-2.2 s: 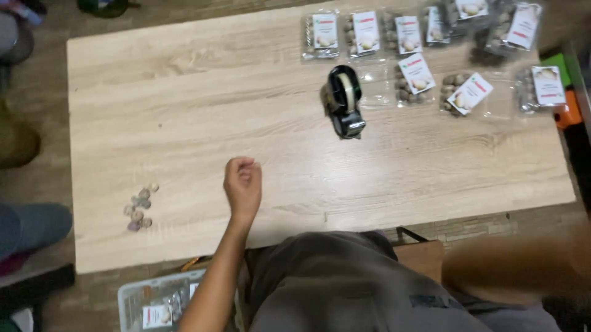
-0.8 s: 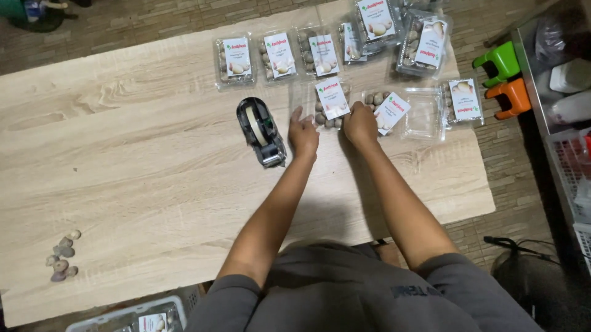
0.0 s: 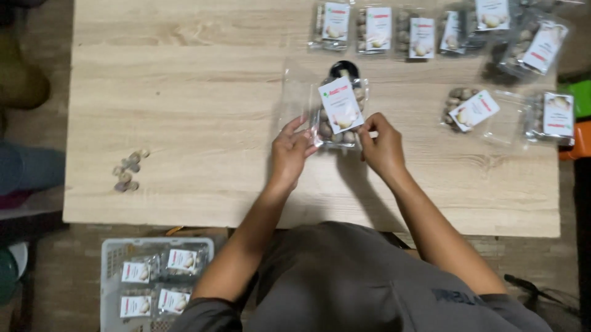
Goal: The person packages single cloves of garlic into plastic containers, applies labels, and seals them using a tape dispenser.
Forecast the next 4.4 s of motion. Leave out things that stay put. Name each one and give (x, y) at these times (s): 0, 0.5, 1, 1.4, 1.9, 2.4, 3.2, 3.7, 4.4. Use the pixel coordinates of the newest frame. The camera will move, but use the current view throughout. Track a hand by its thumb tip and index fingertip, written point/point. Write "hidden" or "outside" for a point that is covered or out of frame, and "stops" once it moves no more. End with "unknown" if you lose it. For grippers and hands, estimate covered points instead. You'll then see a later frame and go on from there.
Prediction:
clear plastic garlic container: (334, 111) (265, 124) (260, 126) (264, 123) (267, 125) (270, 123) (282, 124) (276, 124) (274, 125)
white garlic label card: (341, 104) (273, 119) (274, 122) (282, 123) (274, 124) (279, 120) (287, 124) (284, 128) (281, 124)
left hand: (307, 133)/(303, 116) (256, 151)/(249, 134) (249, 155)/(231, 134) (258, 151)/(238, 124) (284, 153)/(269, 120) (285, 134)/(283, 114) (293, 96)/(294, 97) (288, 101)/(284, 87) (343, 133)/(341, 123)
right hand: (363, 129)/(365, 129) (296, 131)/(299, 131) (287, 122)/(290, 123) (295, 129)/(296, 132) (305, 124)/(300, 126) (307, 129)/(305, 133) (310, 127)/(307, 132) (309, 136)/(311, 146) (354, 113)/(352, 116)

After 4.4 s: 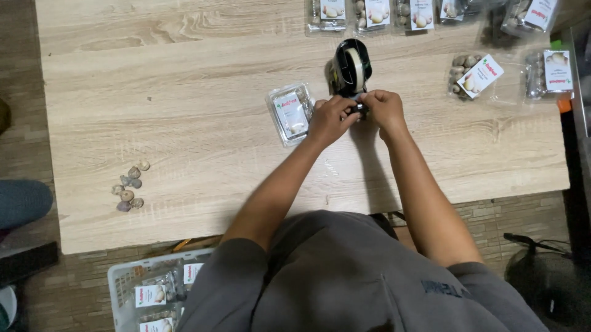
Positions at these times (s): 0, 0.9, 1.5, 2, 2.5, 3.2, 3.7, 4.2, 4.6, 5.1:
clear plastic garlic container: (293, 114) (293, 114) (293, 114) (283, 118) (282, 118) (307, 113) (312, 111) (318, 108) (318, 106) (312, 111)
white garlic label card: (291, 114) (291, 114) (291, 114) (291, 114) (291, 114) (305, 111) (310, 108) (316, 108) (314, 105) (308, 110)
strip of clear tape: (359, 98) (374, 151) (374, 153) (325, 171) (298, 175) hidden hidden hidden hidden hidden
left hand: (357, 115)/(354, 105) (356, 117)/(351, 113) (367, 119)/(367, 118) (276, 134)/(274, 126) (250, 122)/(250, 117) (310, 113)/(316, 98) (320, 115)/(323, 105) (345, 140)/(328, 101) (328, 126)/(329, 103) (331, 119)/(333, 114)
right hand: (362, 94)/(360, 98) (387, 187)/(385, 190) (382, 184)/(379, 185) (329, 181)/(329, 186) (305, 174)/(302, 178) (361, 147)/(356, 149) (372, 133)/(367, 138) (382, 135)/(375, 140) (397, 135)/(391, 141) (410, 113)/(405, 122)

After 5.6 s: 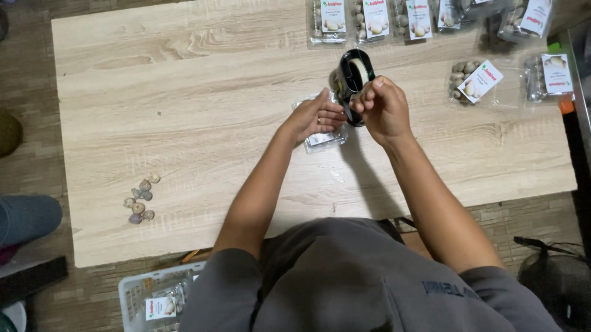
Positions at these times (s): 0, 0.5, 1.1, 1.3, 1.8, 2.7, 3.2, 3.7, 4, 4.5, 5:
clear plastic garlic container: (321, 124) (321, 124) (321, 124) (321, 124) (321, 124) (321, 126) (322, 124) (320, 127) (318, 127) (316, 129) (310, 134)
white garlic label card: (319, 129) (319, 129) (319, 129) (319, 129) (319, 129) (317, 128) (318, 127) (315, 130) (313, 131) (314, 133) (309, 138)
strip of clear tape: (345, 100) (345, 107) (338, 111) (340, 113) (341, 111) (335, 114) (336, 112) (337, 115) (334, 118) (331, 117) (327, 126)
left hand: (326, 88)/(343, 109) (331, 91)/(333, 88) (328, 86)/(333, 78) (330, 89)/(335, 83) (332, 86)/(337, 81) (321, 88)/(326, 89) (324, 86)/(327, 89) (329, 93)/(321, 98) (315, 104)/(324, 101) (317, 96)/(316, 101) (317, 114)/(318, 112)
right hand: (375, 80)/(371, 95) (359, 122)/(357, 131) (344, 141)/(337, 145) (346, 143)/(341, 147) (347, 138)/(342, 147) (346, 139)/(342, 148) (345, 139)/(341, 148) (346, 141)/(343, 149) stops

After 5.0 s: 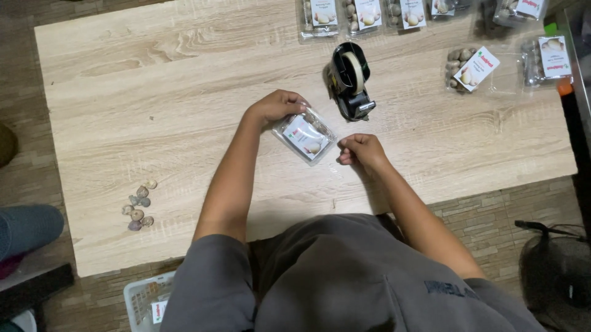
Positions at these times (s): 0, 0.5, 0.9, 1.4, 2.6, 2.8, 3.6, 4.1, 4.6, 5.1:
clear plastic garlic container: (306, 134) (306, 133) (306, 133) (309, 135) (315, 138) (316, 144) (320, 147) (319, 151) stops
white garlic label card: (306, 136) (306, 136) (305, 137) (307, 139) (317, 145) (317, 151) (321, 152) (322, 158) stops
left hand: (312, 112)/(314, 110) (309, 111)/(311, 108) (308, 113)/(310, 108) (311, 112)/(311, 111) (296, 112)/(299, 106) (297, 122)/(299, 117) (339, 128)/(346, 119) (315, 121)/(318, 115) (304, 134)/(304, 132) (318, 139)/(317, 136)
right hand: (343, 141)/(340, 145) (344, 144)/(342, 147) (339, 136)/(335, 139) (341, 134)/(338, 135) (349, 130)/(346, 130) (342, 132)/(341, 130) (345, 129)/(344, 128) stops

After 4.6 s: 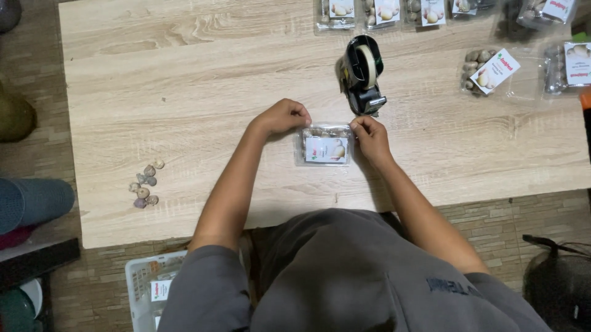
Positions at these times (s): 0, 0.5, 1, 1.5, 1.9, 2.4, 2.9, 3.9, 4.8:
strip of clear tape: hidden hidden hidden hidden (374, 89) (380, 127) (380, 136) (350, 139) (349, 140)
left hand: (309, 123)/(310, 122) (324, 130)/(323, 128) (326, 126)/(325, 125) (329, 107)/(331, 102) (374, 109)/(370, 101) (373, 105)/(373, 115) (378, 107)/(376, 108) (352, 118)/(356, 109) (347, 114)/(346, 103)
right hand: (353, 122)/(351, 124) (353, 122)/(350, 124) (357, 124)/(354, 121) (405, 96)/(399, 96) (374, 87)/(373, 90) (386, 142)/(386, 152) (387, 160)/(384, 167) (349, 167)/(347, 167) (347, 167)/(346, 166)

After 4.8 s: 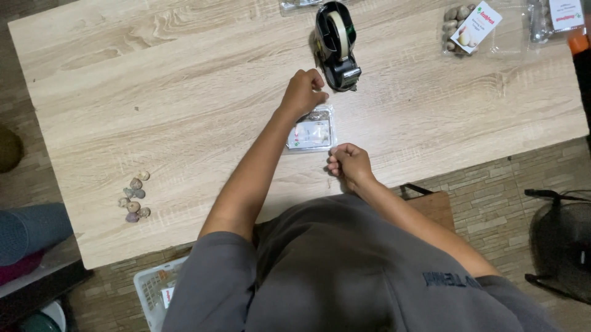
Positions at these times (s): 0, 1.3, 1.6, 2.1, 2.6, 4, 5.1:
clear plastic garlic container: (307, 129) (301, 133) (302, 134) (304, 132) (316, 128) (293, 92) (274, 97)
white garlic label card: (309, 134) (302, 138) (304, 136) (305, 135) (322, 128) (291, 84) (274, 90)
strip of clear tape: (331, 124) (327, 128) (328, 127) (329, 122) (332, 98) hidden hidden
left hand: (325, 98)/(323, 87) (323, 106)/(321, 107) (321, 104)/(320, 104) (321, 103)/(320, 102) (316, 89)/(316, 90) (256, 91)/(257, 90) (341, 86)/(336, 81)
right hand: (334, 152)/(332, 151) (334, 150)/(334, 141) (348, 155)/(346, 154) (339, 142)/(337, 139) (350, 110)/(349, 111) (328, 96)/(324, 95) (351, 56)/(350, 61)

